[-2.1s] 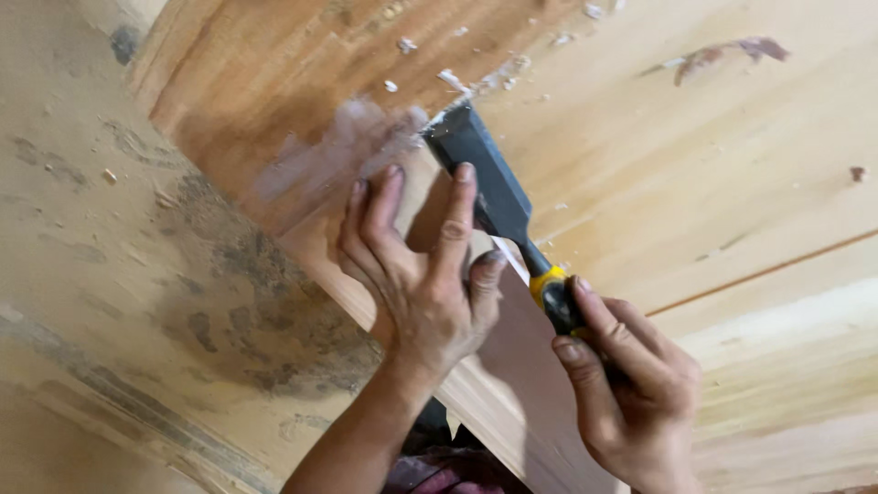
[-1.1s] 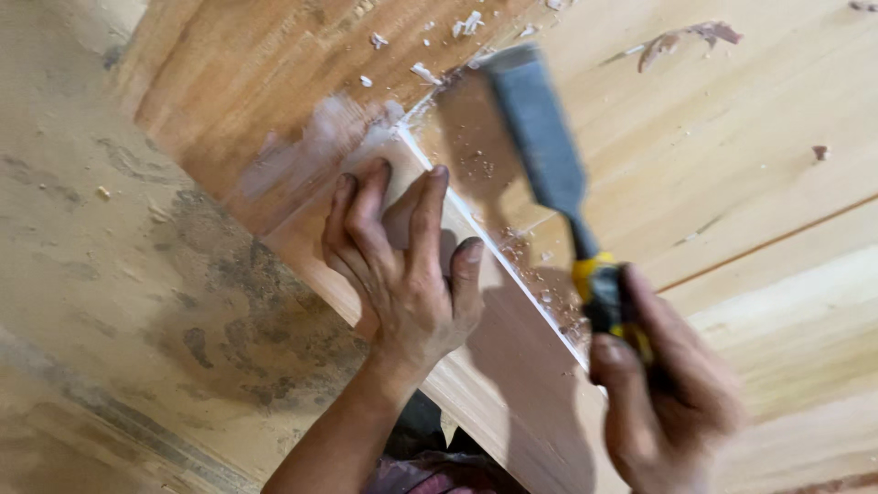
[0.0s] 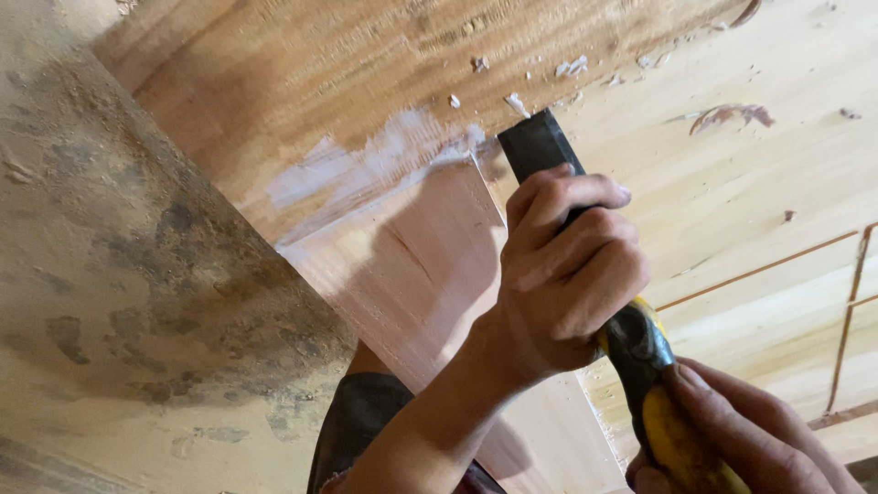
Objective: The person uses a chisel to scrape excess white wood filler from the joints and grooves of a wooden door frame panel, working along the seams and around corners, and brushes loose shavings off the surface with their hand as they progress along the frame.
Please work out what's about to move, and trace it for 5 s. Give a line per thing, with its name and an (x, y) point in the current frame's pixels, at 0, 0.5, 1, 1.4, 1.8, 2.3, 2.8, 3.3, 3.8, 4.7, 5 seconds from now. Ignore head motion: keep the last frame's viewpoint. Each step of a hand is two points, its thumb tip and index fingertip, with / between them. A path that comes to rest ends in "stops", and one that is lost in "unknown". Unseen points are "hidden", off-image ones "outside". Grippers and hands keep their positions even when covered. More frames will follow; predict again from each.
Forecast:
chisel with yellow and black handle: (617, 305) (641, 258) (613, 354) (558, 344) (524, 398) (443, 304) (419, 170) (491, 132) (530, 86) (569, 94) (600, 63)
left hand: (649, 289)/(622, 275) (702, 222)/(631, 227) (640, 309)/(620, 317) (524, 292)/(541, 259) (498, 295)/(492, 307) (557, 86)/(510, 106) outside outside outside outside outside
right hand: (652, 443)/(689, 367) (705, 389)/(723, 315) (621, 443)/(663, 411) (572, 449)/(609, 431) (497, 443)/(537, 408) (433, 374)/(469, 318) (384, 241)/(449, 203) (444, 207)/(514, 168) (471, 168)/(540, 142) (522, 147)/(580, 122) (550, 125)/(597, 102)

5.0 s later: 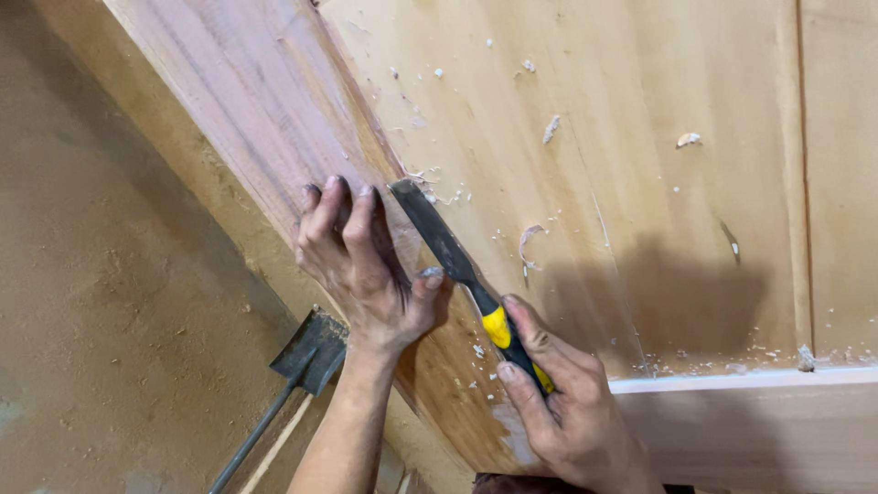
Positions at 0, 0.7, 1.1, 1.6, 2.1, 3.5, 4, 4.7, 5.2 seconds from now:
chisel with yellow and black handle: (487, 305) (438, 205) (430, 189) (407, 151) (551, 424) (551, 481) (526, 459) outside outside
left hand: (437, 264)/(364, 189) (453, 260)/(403, 189) (444, 255)/(399, 188) (414, 240)/(393, 186) (406, 229)/(381, 187) (508, 417)/(446, 341) (506, 425)/(438, 344) (514, 432)/(452, 349) (484, 412)/(471, 375)
right hand: (510, 364)/(513, 303) (473, 290)/(477, 226) (454, 256)/(460, 184) (439, 235)/(445, 163) (578, 481)/(579, 427) outside/(573, 475) outside/(547, 452) outside outside

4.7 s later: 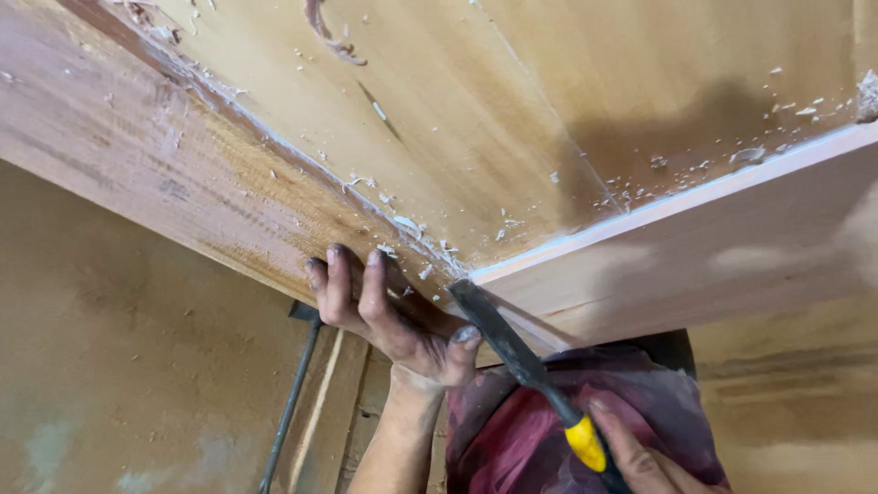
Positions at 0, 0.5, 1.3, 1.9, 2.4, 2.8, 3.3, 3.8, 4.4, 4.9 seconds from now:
chisel with yellow and black handle: (568, 414) (573, 427) (439, 331) (513, 490) (541, 454) (630, 379) (439, 417) (442, 427) (412, 419) (405, 411)
left hand: (473, 330)/(373, 257) (435, 318)/(402, 281) (258, 273)/(169, 136) (367, 312)/(418, 289) (307, 194)/(290, 145) (552, 358)/(641, 314) (424, 407)/(466, 367) (413, 388)/(467, 343) (409, 353)/(456, 321) (409, 350)/(449, 334)
right hand: (584, 457)/(583, 387) outside/(598, 428) (476, 394)/(469, 323) outside outside outside/(585, 481) (436, 311)/(450, 320) (407, 348)/(408, 338) outside outside

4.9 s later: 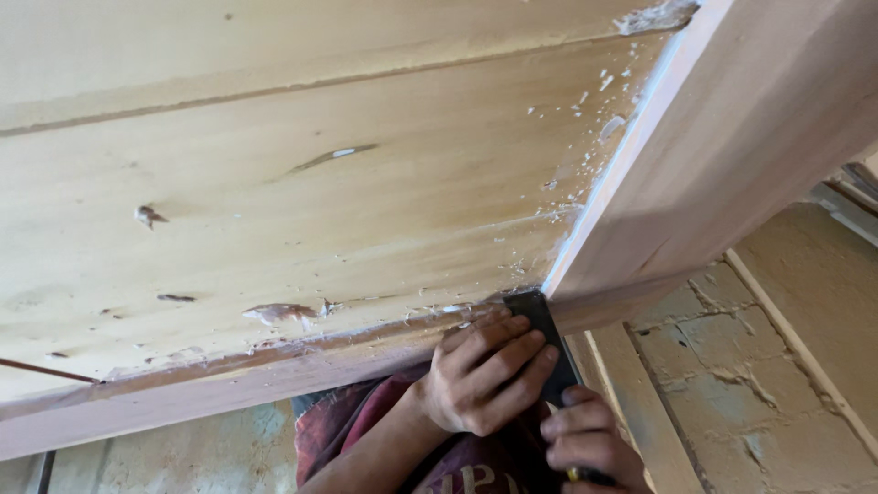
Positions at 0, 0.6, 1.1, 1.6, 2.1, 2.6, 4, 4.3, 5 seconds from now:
chisel with yellow and black handle: (571, 412) (571, 407) (577, 406) (580, 404) (571, 408) (573, 403) (742, 371) (646, 359) (445, 335)
left hand: (538, 373)/(553, 350) (529, 385)/(540, 355) (531, 383)/(546, 357) (539, 376)/(554, 348) (531, 375)/(546, 346) (535, 369)/(549, 343) (526, 313)/(542, 248) (359, 357)/(357, 324) (111, 402)/(81, 389)
right hand: outside/(565, 483) outside/(593, 480) (572, 480)/(578, 476) outside/(610, 488) (533, 493)/(574, 482) outside/(585, 479) outside unknown

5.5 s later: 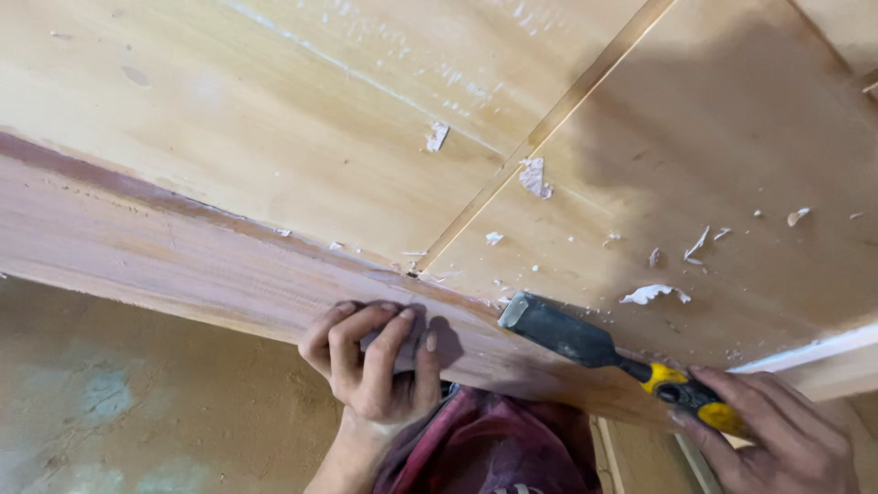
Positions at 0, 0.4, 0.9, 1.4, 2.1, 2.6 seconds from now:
chisel with yellow and black handle: (638, 370) (650, 389) (622, 373) (577, 342) (544, 336) (541, 343)
left hand: (427, 332)/(411, 315) (507, 374)/(473, 343) (512, 360)/(483, 337) (442, 325)/(422, 313) (394, 309)/(373, 305) (394, 315)/(371, 302)
right hand: (688, 415)/(710, 370) (701, 431)/(694, 378) (685, 418)/(669, 362) (641, 390)/(623, 336) (621, 392)/(599, 331) (614, 398)/(588, 342)

